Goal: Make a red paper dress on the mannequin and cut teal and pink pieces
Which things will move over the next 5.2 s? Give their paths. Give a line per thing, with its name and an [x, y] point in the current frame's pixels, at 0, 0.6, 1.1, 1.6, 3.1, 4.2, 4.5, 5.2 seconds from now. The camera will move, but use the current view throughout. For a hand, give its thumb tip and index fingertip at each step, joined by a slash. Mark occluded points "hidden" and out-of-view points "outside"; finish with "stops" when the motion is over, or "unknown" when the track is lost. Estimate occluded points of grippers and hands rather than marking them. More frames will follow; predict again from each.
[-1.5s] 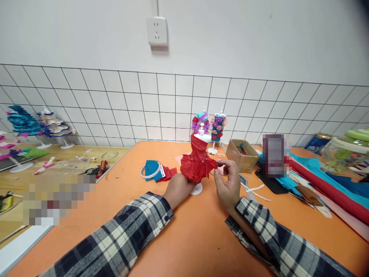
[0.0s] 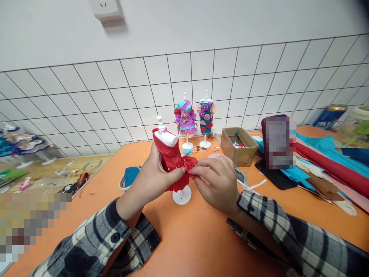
mannequin with red paper dress: [174, 160] [175, 161] [179, 161] [179, 162] [179, 162] [177, 161] [176, 165] [179, 167]
left hand: [188, 167]/[175, 146] [178, 165]/[174, 140] [180, 166]/[180, 142] [184, 169]/[186, 147] [181, 166]/[180, 147] [167, 168]/[161, 143] [167, 165]/[167, 150] [171, 169]/[171, 158]
right hand: [195, 172]/[192, 173] [199, 181]/[195, 173] [202, 174]/[198, 173] [191, 167]/[192, 170] [194, 168]/[189, 163] [204, 177]/[205, 172] [206, 176]/[207, 165] [192, 180]/[194, 174]

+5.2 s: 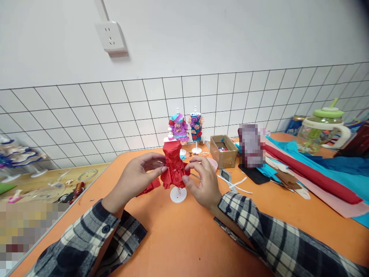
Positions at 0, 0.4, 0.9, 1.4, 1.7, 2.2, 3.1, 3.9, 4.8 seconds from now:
mannequin with red paper dress: [174, 167] [177, 165] [178, 166] [172, 162] [170, 163] [165, 168] stops
left hand: [168, 168]/[168, 160] [173, 174]/[170, 157] [153, 174]/[149, 181] [176, 203]/[179, 195] [173, 198]/[177, 194] [171, 194]/[167, 196] [171, 194]/[172, 198] [173, 195]/[175, 195] [170, 193]/[171, 194]
right hand: [184, 176]/[186, 172] [186, 174]/[186, 173] [197, 175]/[195, 179] [187, 199]/[181, 196] [184, 207]/[181, 205] [180, 219]/[167, 215] [181, 208]/[173, 202] [178, 215]/[171, 204] [181, 195]/[178, 180]

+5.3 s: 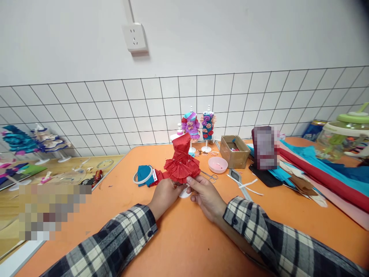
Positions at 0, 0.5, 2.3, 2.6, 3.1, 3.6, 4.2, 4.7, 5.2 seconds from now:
mannequin with red paper dress: [182, 160] [181, 162] [177, 162] [181, 159] [191, 150] [190, 151] stops
left hand: [182, 186]/[182, 189] [183, 186]/[183, 187] [180, 183]/[183, 187] [184, 182]/[183, 186] [191, 174]/[190, 174] [187, 177]/[190, 176] [186, 179]/[189, 176] [179, 179]/[184, 177] [151, 187]/[150, 170]
right hand: [187, 178]/[186, 180] [190, 181]/[188, 185] [195, 212]/[179, 210] [189, 220]/[181, 220] [190, 208]/[183, 209] [190, 207]/[182, 208] [209, 193]/[204, 192] [259, 166]/[253, 166] [170, 193]/[164, 181]

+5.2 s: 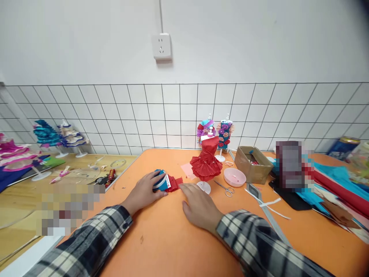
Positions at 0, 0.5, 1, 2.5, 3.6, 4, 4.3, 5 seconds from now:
long red crepe paper strip: [175, 183] [173, 189] [178, 207] [174, 193] [200, 211] [202, 217] [199, 218] [204, 204]
left hand: [166, 193]/[164, 174] [165, 188]/[168, 178] [165, 190]/[169, 178] [165, 187]/[167, 173] [199, 205]/[199, 205] [203, 220]/[198, 212] [199, 213]/[193, 210] [180, 205]/[181, 204]
right hand: [187, 202]/[180, 188] [178, 199]/[179, 197] [177, 193]/[178, 194] [174, 202]/[173, 202] [205, 207]/[202, 206] [212, 209]/[209, 209] [212, 214]/[213, 212] [233, 192]/[234, 193]

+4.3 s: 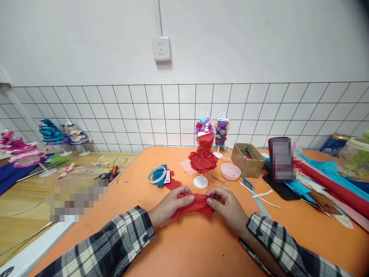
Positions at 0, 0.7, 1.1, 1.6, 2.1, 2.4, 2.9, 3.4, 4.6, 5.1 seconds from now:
long red crepe paper strip: [194, 205] [200, 194] [206, 194] [198, 209] [196, 206] [194, 209] [198, 202] [198, 202] [203, 206] [202, 206]
small metal scissors: [222, 182] [222, 182] [222, 182] [222, 182] [222, 182] [228, 185] [236, 187] [218, 217] [212, 229] [212, 229]
left hand: [194, 200]/[190, 199] [178, 195]/[179, 195] [176, 198]/[178, 197] [182, 210]/[174, 214] [189, 202]/[188, 210] [185, 212]/[192, 206] [183, 208]/[191, 193] [194, 218]/[201, 187] [199, 231]/[204, 193] [202, 231]/[206, 210]
right hand: [206, 200]/[207, 199] [226, 183]/[227, 184] [238, 179]/[239, 180] [246, 189]/[241, 189] [229, 188]/[222, 188] [238, 188]/[235, 190] [243, 193]/[241, 192] [220, 239]/[217, 237] [219, 274]/[216, 251] [214, 264]/[211, 251]

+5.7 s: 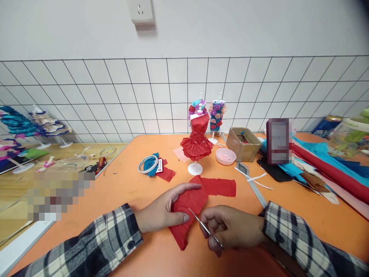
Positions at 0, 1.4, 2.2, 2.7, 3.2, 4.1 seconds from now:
long red crepe paper strip: [196, 196] [197, 197] [198, 198] [197, 198] [200, 201] [202, 204]
left hand: [193, 218]/[199, 188] [197, 218]/[192, 215] [198, 222]/[195, 218] [197, 219]/[199, 220] [196, 214]/[198, 215] [202, 229]/[205, 232]
right hand: [206, 251]/[206, 239] [212, 246]/[204, 244] [211, 246]/[205, 243] [212, 245]/[204, 246] [209, 245]/[199, 241] [211, 255]/[209, 252]

